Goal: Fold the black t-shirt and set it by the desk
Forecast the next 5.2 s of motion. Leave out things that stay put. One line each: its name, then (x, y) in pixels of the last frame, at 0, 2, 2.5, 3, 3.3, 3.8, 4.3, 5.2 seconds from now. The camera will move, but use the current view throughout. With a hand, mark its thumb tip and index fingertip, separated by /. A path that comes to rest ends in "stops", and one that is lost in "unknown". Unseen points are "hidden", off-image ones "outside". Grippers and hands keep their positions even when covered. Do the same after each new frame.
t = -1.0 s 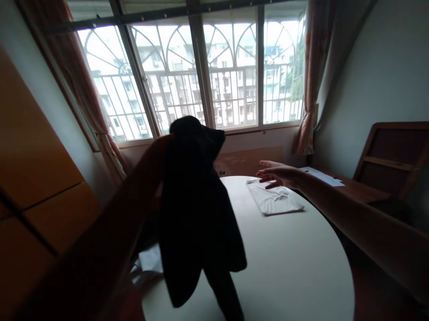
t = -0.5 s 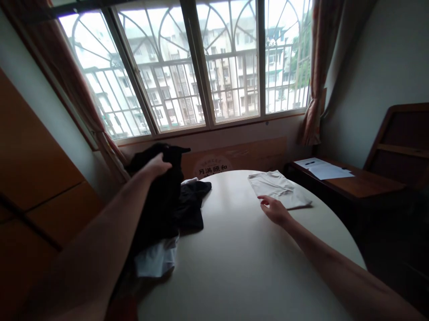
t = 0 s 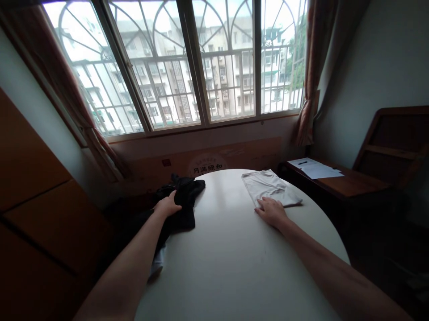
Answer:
black t-shirt with pink lettering: (137, 234) (128, 257) stops
white t-shirt: (271, 189) (234, 220) (230, 228) (243, 229) (240, 218) (234, 253) (199, 231) (156, 204)
left hand: (180, 206)/(175, 190) (172, 198)/(172, 194) (157, 201)/(158, 191) (215, 241)/(223, 222) (205, 211)/(211, 208) (232, 253)/(233, 225) unknown
right hand: (256, 208)/(257, 201) (294, 179)/(295, 184) unknown

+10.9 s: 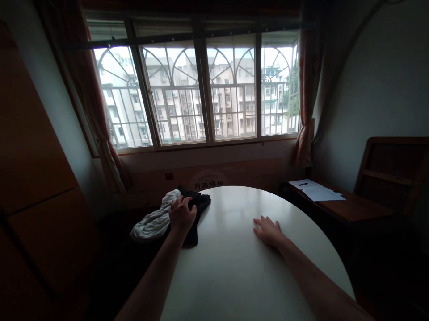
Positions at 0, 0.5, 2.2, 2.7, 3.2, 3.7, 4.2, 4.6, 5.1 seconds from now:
black t-shirt with pink lettering: (137, 260) (137, 260) (236, 253) (242, 254) (247, 255) (260, 254) (260, 253) (249, 257) (249, 264)
white t-shirt: (156, 220) (155, 214) (178, 181) (168, 213) stops
left hand: (193, 205)/(191, 199) (177, 207)/(176, 206) (163, 153)/(165, 141) (186, 221)/(184, 211) (236, 254)/(229, 260) (242, 248)/(242, 246) (204, 212)/(209, 206) (203, 218)/(205, 209) (227, 249)/(235, 244)

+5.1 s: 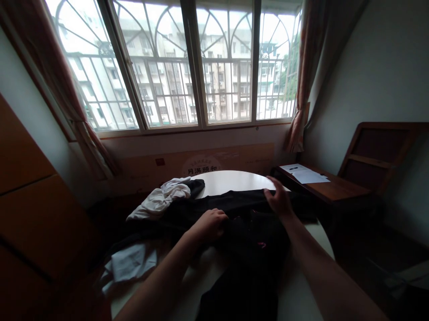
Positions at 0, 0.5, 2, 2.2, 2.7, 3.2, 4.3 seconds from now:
black t-shirt with pink lettering: (243, 243) (241, 243) (239, 240) (239, 240) (238, 239) (238, 239) (236, 234)
left hand: (222, 230)/(229, 225) (206, 219)/(207, 225) (208, 217)/(208, 214) (208, 217)/(208, 215) (208, 217)/(208, 215) (207, 217)/(208, 206) (206, 216)/(209, 212)
right hand: (267, 192)/(267, 181) (251, 207)/(253, 204) (253, 206)/(252, 202) (253, 202)/(251, 201) (251, 204)/(251, 200) stops

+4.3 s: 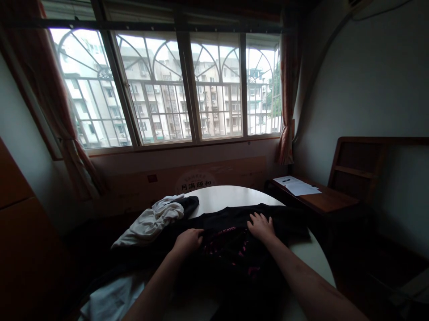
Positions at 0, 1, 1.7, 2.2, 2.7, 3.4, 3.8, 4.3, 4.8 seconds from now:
black t-shirt with pink lettering: (233, 257) (233, 255) (234, 258) (234, 262) (239, 261) (232, 258) (231, 259) (232, 291) (234, 289)
left hand: (201, 238)/(205, 233) (202, 238)/(208, 233) (202, 238)/(205, 231) (203, 240)/(204, 228) (227, 291)/(243, 283) (185, 310)/(201, 286) (194, 317)/(217, 288) outside (201, 230)/(202, 225)
right hand: (249, 221)/(250, 215) (248, 221)/(250, 215) (249, 222)/(250, 217) (252, 218)/(247, 213) (285, 310)/(260, 293) (284, 280)/(288, 244) (287, 250)/(281, 236) (322, 298)/(302, 272) (278, 225)/(270, 220)

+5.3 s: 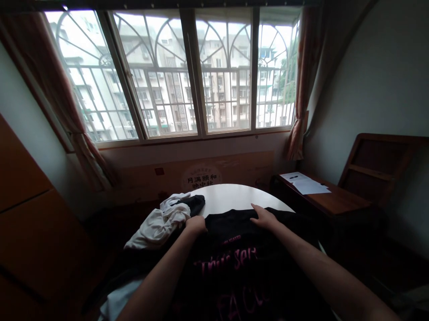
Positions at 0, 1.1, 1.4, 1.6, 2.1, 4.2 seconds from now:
black t-shirt with pink lettering: (238, 276) (237, 258) (236, 257) (236, 258) (242, 282) hidden
left hand: (206, 233)/(203, 227) (212, 204)/(209, 194) (210, 204)/(211, 198) (201, 203)/(202, 199) (173, 305)/(171, 315) unknown
right hand: (253, 219)/(251, 206) (253, 203)/(247, 192) (251, 202)/(244, 193) (261, 213)/(253, 203) outside/(319, 307) unknown

